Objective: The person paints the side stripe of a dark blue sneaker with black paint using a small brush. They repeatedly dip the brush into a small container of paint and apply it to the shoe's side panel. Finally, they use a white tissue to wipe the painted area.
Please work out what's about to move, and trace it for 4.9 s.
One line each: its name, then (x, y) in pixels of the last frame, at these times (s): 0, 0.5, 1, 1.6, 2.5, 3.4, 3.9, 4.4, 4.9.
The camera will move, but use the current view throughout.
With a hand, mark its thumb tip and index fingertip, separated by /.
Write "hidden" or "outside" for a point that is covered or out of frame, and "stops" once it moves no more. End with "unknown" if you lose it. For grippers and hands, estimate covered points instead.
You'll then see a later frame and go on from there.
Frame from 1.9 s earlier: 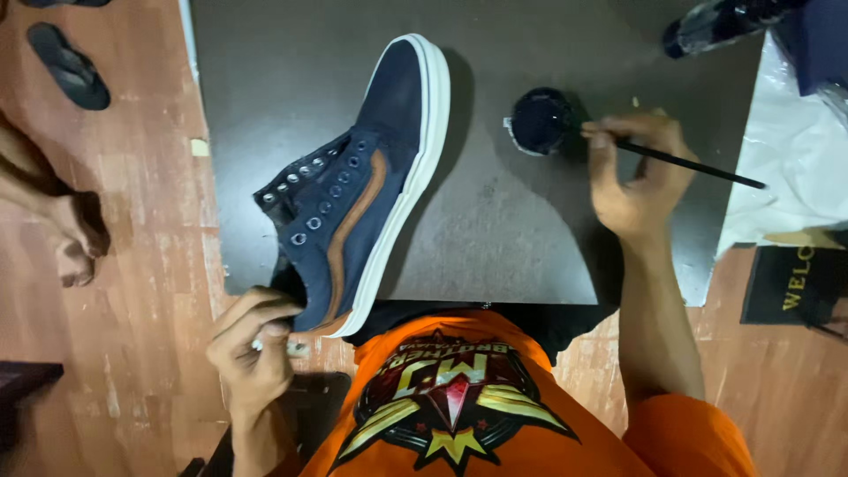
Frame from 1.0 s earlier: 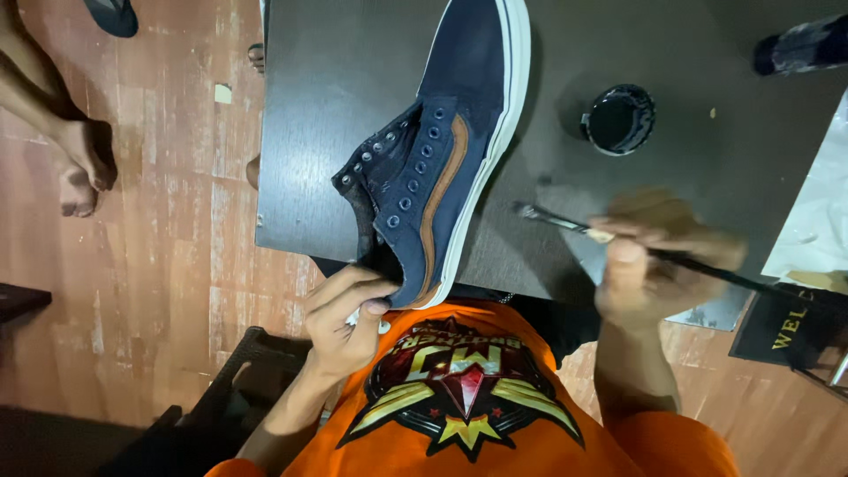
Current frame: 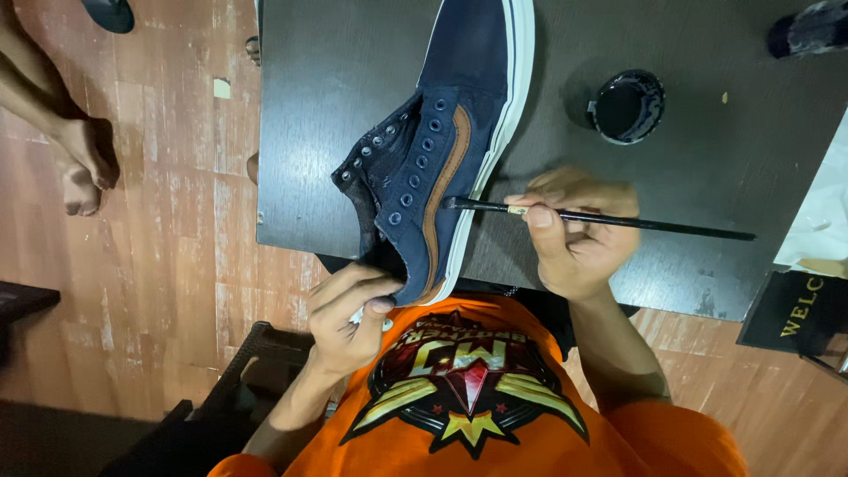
black-handled paintbrush: (600, 220) (602, 224) (615, 223) (626, 218) (626, 241) (593, 259) (771, 184) (722, 194) (741, 195)
small white tissue: (358, 317) (359, 315) (362, 316) (363, 315) (364, 315) (365, 316) (371, 318) (384, 326) (384, 324)
left hand: (384, 294)/(404, 287) (383, 297)/(404, 287) (389, 297)/(409, 289) (391, 299)/(408, 287) (390, 298)/(409, 287) (394, 300)/(412, 288) (397, 305)/(406, 284) (407, 308)/(414, 289) (405, 306)/(412, 288)
right hand: (532, 199)/(551, 199) (534, 198)/(550, 200) (541, 194)/(556, 198) (546, 183)/(554, 188) (550, 203)/(555, 213) (523, 234)/(528, 242) (722, 142)/(745, 136) (688, 149)/(686, 146) (701, 151)/(706, 150)

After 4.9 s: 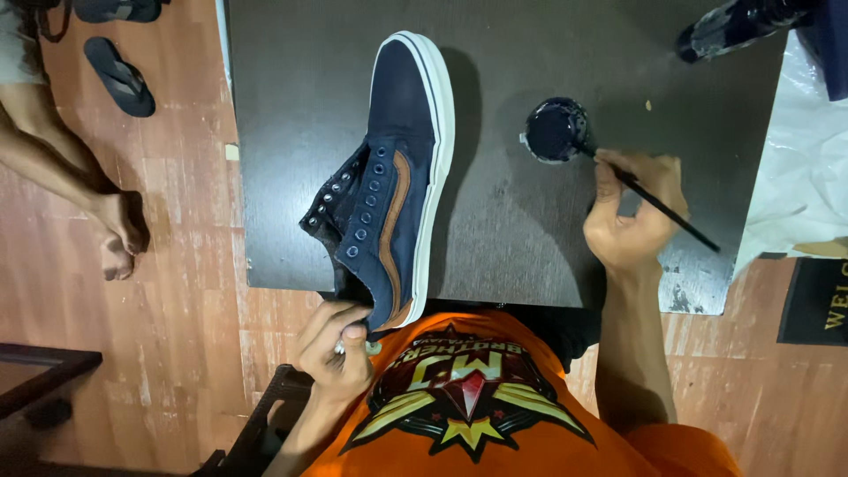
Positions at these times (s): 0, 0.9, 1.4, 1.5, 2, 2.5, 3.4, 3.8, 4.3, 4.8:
black-handled paintbrush: (645, 195) (504, 292) (493, 296) (495, 294) (498, 281) (501, 266) (517, 252) (526, 259) (538, 242) (531, 259)
right hand: (603, 160)/(607, 159) (457, 256)/(458, 282) (454, 258)/(451, 279) (455, 257)/(453, 275) (454, 234)/(454, 260) (470, 213)/(452, 247) (489, 184)/(461, 224) (463, 211)/(466, 251) (480, 226)/(475, 246) (474, 238)/(476, 257)

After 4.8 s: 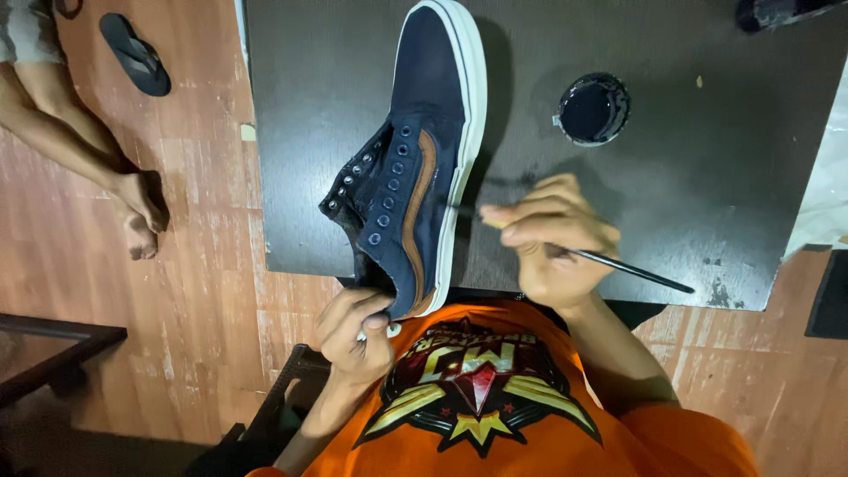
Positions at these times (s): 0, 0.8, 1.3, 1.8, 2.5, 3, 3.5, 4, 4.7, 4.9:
dark blue sneaker with brown stripe: (413, 168) (424, 121) (428, 118) (431, 122) (437, 123) stops
black-handled paintbrush: (567, 248) (689, 181) (708, 175) (627, 242) (555, 240) (562, 229) (559, 225) (568, 223) (564, 230) (573, 241)
small white tissue: (362, 335) (411, 280) (412, 280) stops
left hand: (377, 316)/(396, 301) (377, 262)/(398, 246) (379, 267)/(398, 245) (385, 271)/(402, 243) (395, 269)/(408, 246) stops
right hand: (505, 224)/(505, 245) (639, 136)/(633, 143) (648, 146)/(655, 146) (567, 205)/(579, 221) (485, 206)/(499, 225) (496, 199)/(511, 219) (494, 199)/(508, 218) (506, 202)/(519, 223) (501, 218)/(517, 238) (506, 223)/(522, 248)

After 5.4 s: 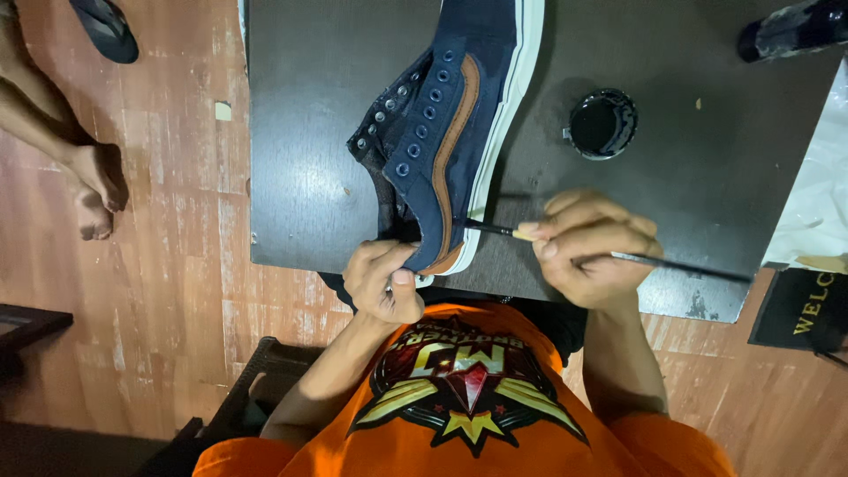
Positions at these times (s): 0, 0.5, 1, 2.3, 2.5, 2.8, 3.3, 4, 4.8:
black-handled paintbrush: (603, 252) (602, 235) (620, 205) (607, 213) (652, 230) (731, 187) (722, 188) (627, 199) (604, 241)
right hand: (533, 239)/(549, 254) (532, 221)/(539, 229) (524, 176)/(540, 188) (538, 149)/(534, 181) (556, 206)/(563, 218) (685, 148)/(681, 147) (665, 159)/(672, 155) (542, 177)/(548, 176) (513, 204)/(519, 224)

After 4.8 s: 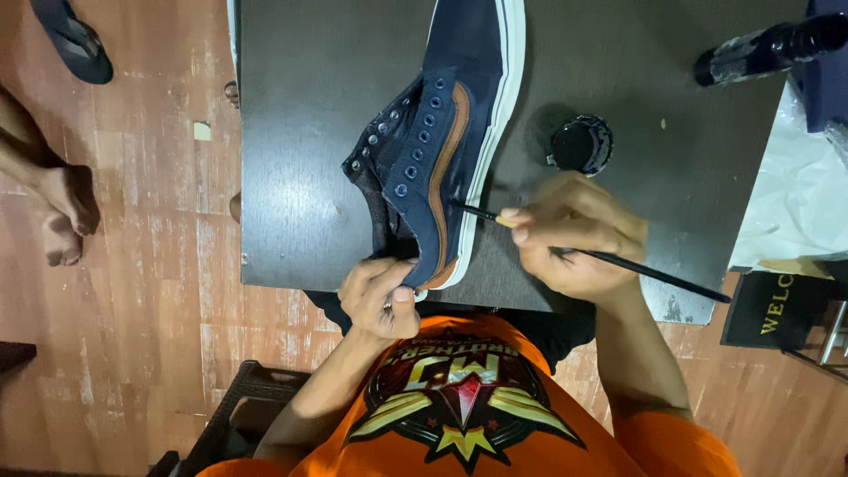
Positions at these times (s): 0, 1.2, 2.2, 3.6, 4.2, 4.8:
black-handled paintbrush: (591, 252) (598, 214) (591, 217) (622, 206) (624, 192) (625, 181)
right hand: (506, 220)/(512, 239) (517, 202)/(527, 208) (519, 180)/(525, 195) (540, 183)/(550, 188) (542, 166)/(545, 172) (541, 155)/(539, 160)

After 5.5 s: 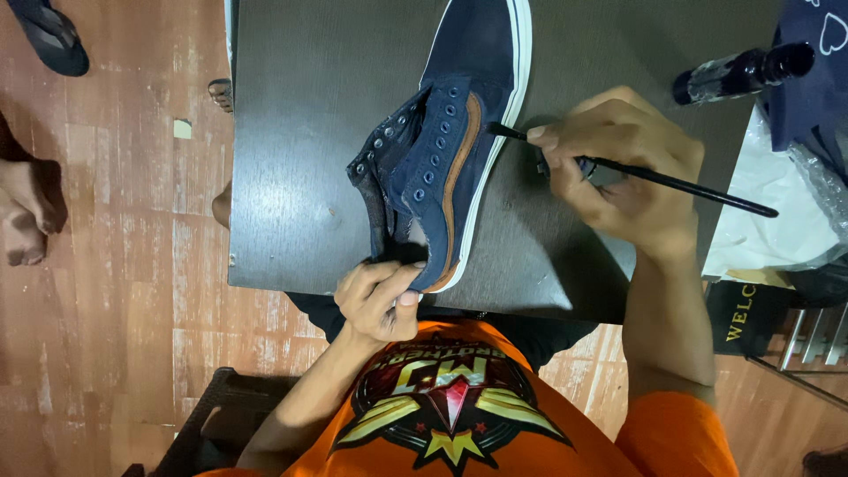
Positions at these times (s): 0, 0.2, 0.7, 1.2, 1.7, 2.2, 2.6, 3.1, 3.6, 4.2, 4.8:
black-handled paintbrush: (631, 171) (636, 167) (652, 145) (674, 171) (679, 200) (686, 199) (752, 193) (663, 162) (649, 158) stops
right hand: (549, 146)/(551, 151) (554, 146)/(555, 146) (570, 118)/(565, 128) (596, 146)/(590, 149) (624, 169)/(631, 171) (633, 171)/(643, 173) (714, 169)/(736, 170) (598, 123)/(613, 125) (587, 123)/(602, 122) (582, 123)/(592, 130) (576, 121)/(593, 124)

